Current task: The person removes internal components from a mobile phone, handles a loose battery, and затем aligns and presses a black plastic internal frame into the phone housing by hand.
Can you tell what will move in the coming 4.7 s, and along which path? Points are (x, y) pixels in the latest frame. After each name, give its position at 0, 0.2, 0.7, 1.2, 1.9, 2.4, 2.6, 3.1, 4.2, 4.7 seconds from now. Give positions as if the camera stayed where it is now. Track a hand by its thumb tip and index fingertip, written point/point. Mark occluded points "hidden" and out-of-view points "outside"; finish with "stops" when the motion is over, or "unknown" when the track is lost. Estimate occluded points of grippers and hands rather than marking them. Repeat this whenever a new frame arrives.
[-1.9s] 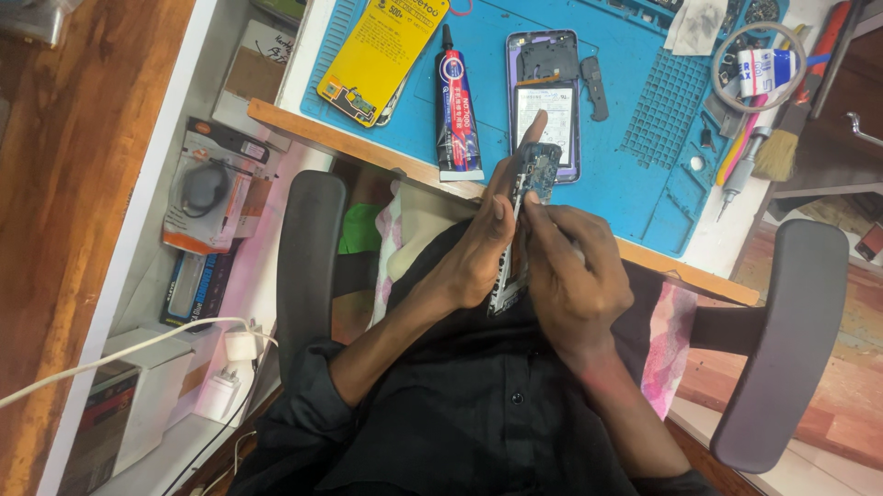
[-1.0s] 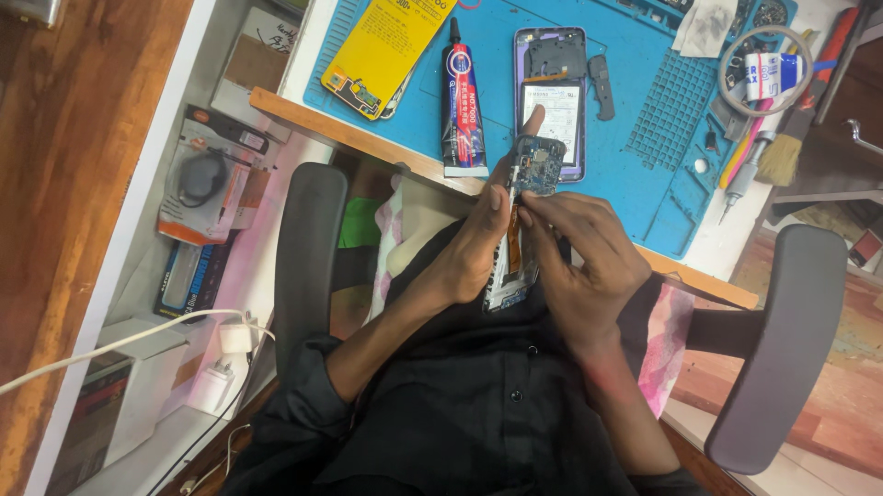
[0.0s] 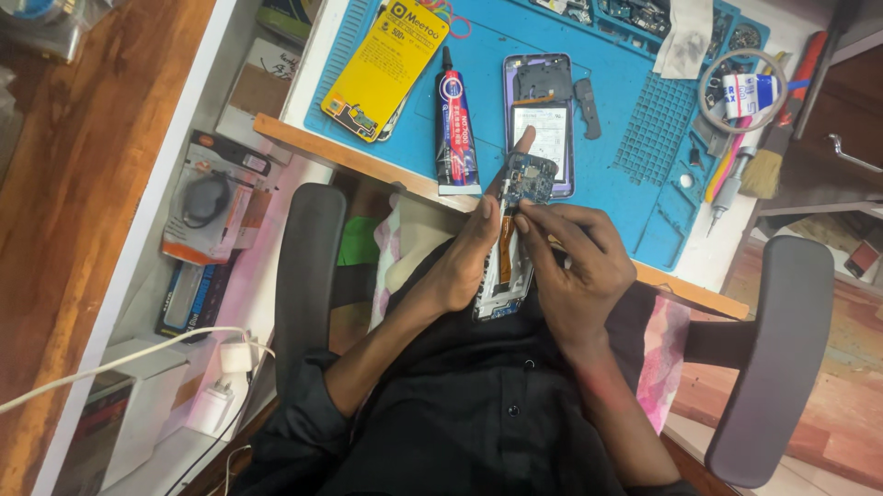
left hand: (485, 196)/(527, 137) (484, 197)/(527, 139) (477, 196)/(527, 139) (479, 193)/(526, 143) (475, 197)/(526, 139) (485, 206)/(528, 141) (487, 208)/(528, 141) (487, 206)/(524, 139) (468, 185)/(524, 146) (474, 192)/(537, 169)
right hand: (523, 219)/(535, 199) (522, 219)/(533, 199) (523, 218)/(533, 200) (523, 219)/(533, 198) (517, 225)/(527, 205) (528, 222)/(536, 203) (526, 220)/(537, 207) (516, 232)/(525, 212) (498, 257)/(558, 173) (493, 259)/(584, 150)

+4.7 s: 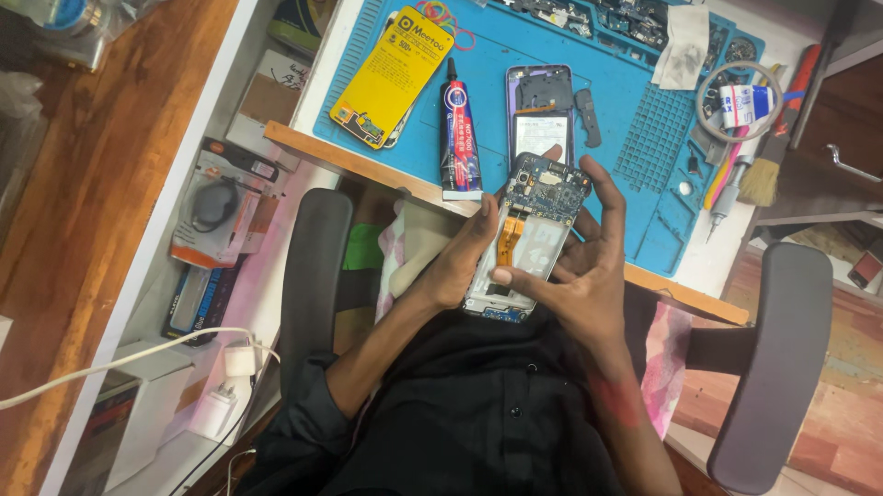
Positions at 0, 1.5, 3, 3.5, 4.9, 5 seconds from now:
opened phone chassis with circuit board: (527, 238) (560, 229) (439, 151) (453, 162) (486, 166) (486, 167)
phone battery with white label: (541, 138) (541, 138) (529, 144) (530, 155) (500, 188) (500, 189)
left hand: (481, 201)/(541, 180) (541, 230)/(543, 179) (399, 153)/(416, 107) (412, 161)/(433, 110) (439, 180)/(467, 133) (441, 180)/(466, 133)
right hand: (500, 267)/(587, 162) (559, 209)/(564, 201) (519, 153)/(569, 123) (526, 153)/(567, 129) (511, 184)/(520, 146) (510, 188)/(523, 150)

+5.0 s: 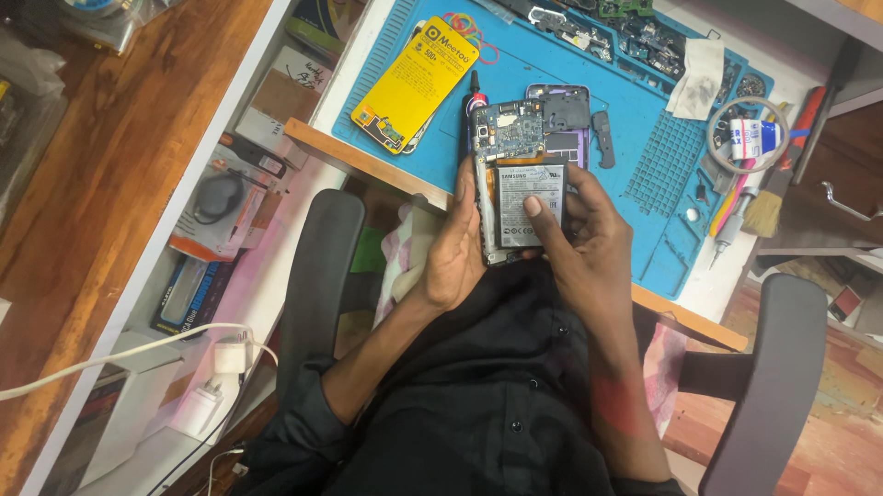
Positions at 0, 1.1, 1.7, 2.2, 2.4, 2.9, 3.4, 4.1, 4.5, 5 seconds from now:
opened phone chassis with circuit board: (506, 179) (507, 183) (511, 189) (526, 197) (527, 198) (530, 202) (530, 207) (475, 178) (487, 179) (495, 176)
phone battery with white label: (530, 204) (510, 205) (510, 211) (520, 221) (520, 221) (524, 225) (524, 228) (480, 194) (495, 192) (502, 190)
narrow black plastic speaker cover: (603, 139) (603, 139) (603, 139) (603, 139) (603, 139) (603, 139) (603, 139) (603, 139) (601, 141) (564, 243)
left hand: (462, 189)/(488, 145) (484, 190)/(483, 142) (508, 203)/(490, 147) (525, 217)/(510, 154) (526, 218)/(511, 156) (530, 222)/(515, 161) (531, 226)/(514, 163) (495, 206)/(461, 125) (503, 234)/(459, 130) (496, 220)/(473, 127)
right hand: (531, 202)/(544, 166) (510, 209)/(551, 159) (551, 185)/(564, 155) (551, 184)/(565, 142) (550, 183)/(566, 142) (553, 185)/(562, 148) (550, 184)/(555, 156) (622, 154)/(638, 134) (608, 157)/(616, 158) (562, 245)/(557, 231)

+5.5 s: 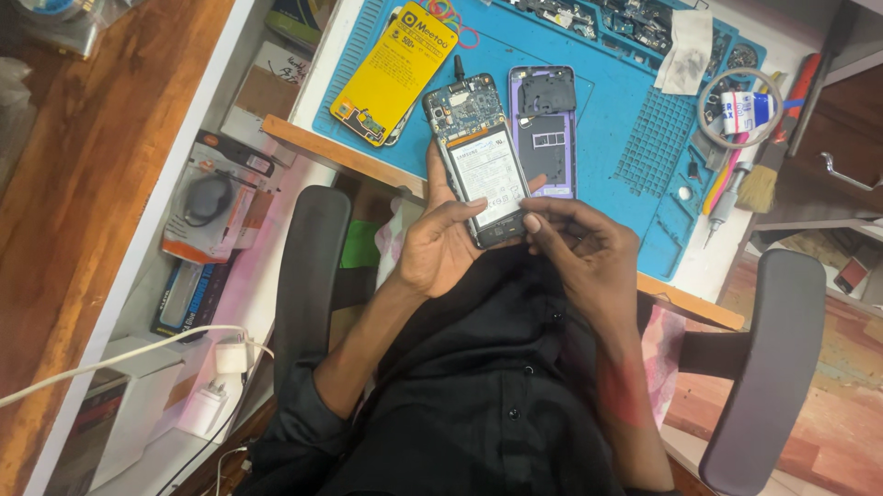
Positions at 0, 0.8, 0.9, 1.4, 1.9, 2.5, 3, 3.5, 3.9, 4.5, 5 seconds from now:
opened phone chassis with circuit board: (479, 163) (476, 162) (476, 162) (481, 163) (485, 162) (487, 170) (492, 168) (486, 149) (483, 148) (506, 170) (504, 172)
phone battery with white label: (486, 176) (485, 175) (484, 176) (490, 178) (493, 183) (494, 192) (498, 185) (489, 165) (487, 161) (503, 193) (503, 195)
narrow black plastic speaker cover: (502, 230) (501, 231) (502, 231) (513, 232) (515, 237) (517, 244) (513, 241) (497, 219) (495, 216) (497, 244) (497, 245)
black plastic motherboard cover frame: (546, 92) (546, 92) (546, 92) (546, 92) (546, 92) (546, 92) (546, 92) (554, 101) (556, 70) (521, 116) (556, 97)
left hand: (478, 205)/(456, 117) (489, 226)/(445, 120) (492, 235)/(446, 121) (501, 243)/(451, 126) (507, 247)/(453, 122) (517, 248)/(466, 126) (505, 178)/(471, 124) (470, 124)/(472, 92) (465, 125)/(462, 91) (512, 166)/(499, 106) (513, 167)/(505, 111)
right hand: (533, 223)/(530, 204) (528, 221)/(534, 201) (527, 220)/(537, 202) (552, 216)/(542, 195) (546, 228)/(538, 206) (543, 241)/(537, 219) (630, 219)/(646, 191) (574, 122)/(556, 82) (591, 93)/(578, 56) (545, 147)/(551, 131) (573, 129)/(603, 64)

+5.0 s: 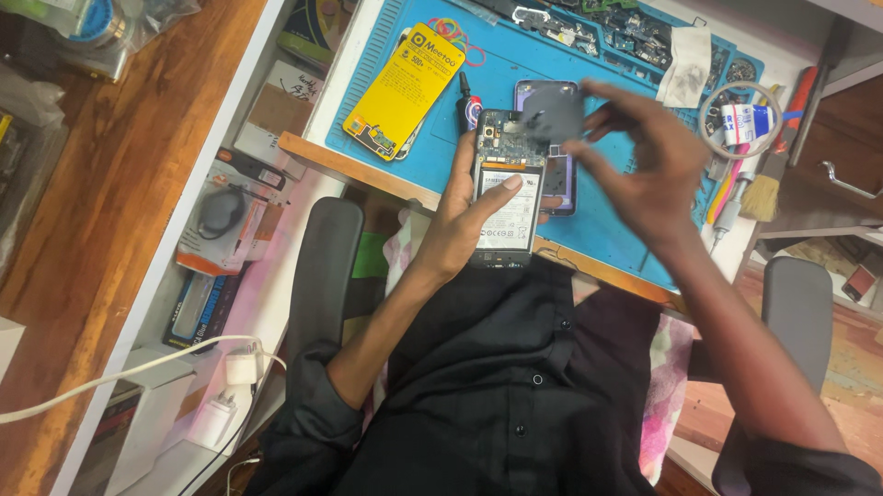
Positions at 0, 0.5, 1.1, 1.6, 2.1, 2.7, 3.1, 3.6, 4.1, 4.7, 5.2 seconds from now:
black plastic motherboard cover frame: (555, 116) (623, 122) (618, 117) (615, 112) (615, 112) (622, 116) (617, 123) (565, 174) (526, 157) stops
small purple fingerprint sensor with flex cable: hidden hidden hidden (624, 110) (611, 118) (612, 124) (617, 125) (560, 177) (533, 164) (523, 156) hidden
left hand: (514, 182)/(505, 129) (502, 177)/(487, 127) (501, 179)/(488, 125) (506, 181)/(493, 127) (508, 182)/(494, 131) (509, 184)/(495, 129) (508, 182)/(497, 130) (530, 194)/(489, 119) (518, 198)/(503, 121) (509, 183)/(505, 125) (501, 177)/(499, 134)
right hand: (571, 145)/(598, 84) (600, 135)/(616, 110) (556, 118)/(560, 107) (636, 109)/(635, 91) (626, 122)/(627, 104) (613, 135)/(633, 94) (616, 135)/(633, 100) (568, 185)/(559, 142) (534, 180)/(530, 123) (533, 163)/(530, 114) (541, 170)/(520, 147)

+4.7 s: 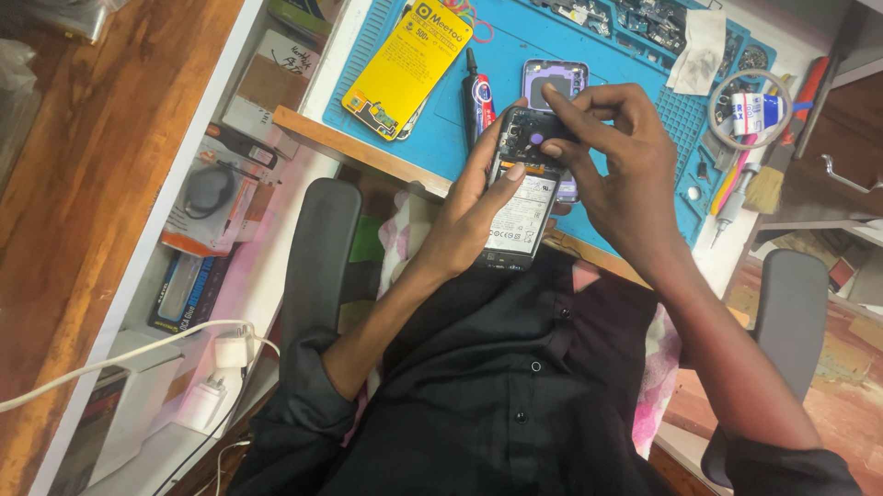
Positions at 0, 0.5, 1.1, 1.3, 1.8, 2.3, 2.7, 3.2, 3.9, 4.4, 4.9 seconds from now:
black plastic motherboard cover frame: (537, 139) (533, 139) (534, 141) (532, 140) (536, 138) (536, 136) (534, 136) (532, 138) (542, 143) (563, 151) (546, 139)
left hand: (519, 168)/(516, 106) (511, 162)/(508, 115) (514, 165)/(512, 114) (513, 164)/(514, 111) (518, 170)/(518, 108) (493, 152)/(521, 102) (506, 156)/(521, 103) (490, 151)/(524, 101) (507, 161)/(525, 105) (495, 150)/(526, 103) (505, 154)/(508, 106)
right hand: (545, 147)/(546, 94) (552, 155)/(534, 129) (543, 161)/(553, 145) (554, 158)/(560, 141) (543, 154)/(540, 146) (540, 158)/(541, 148) (544, 163)/(543, 149) (543, 161)/(543, 104) (539, 162)/(550, 118) (549, 162)/(572, 138) (547, 153)/(568, 110)

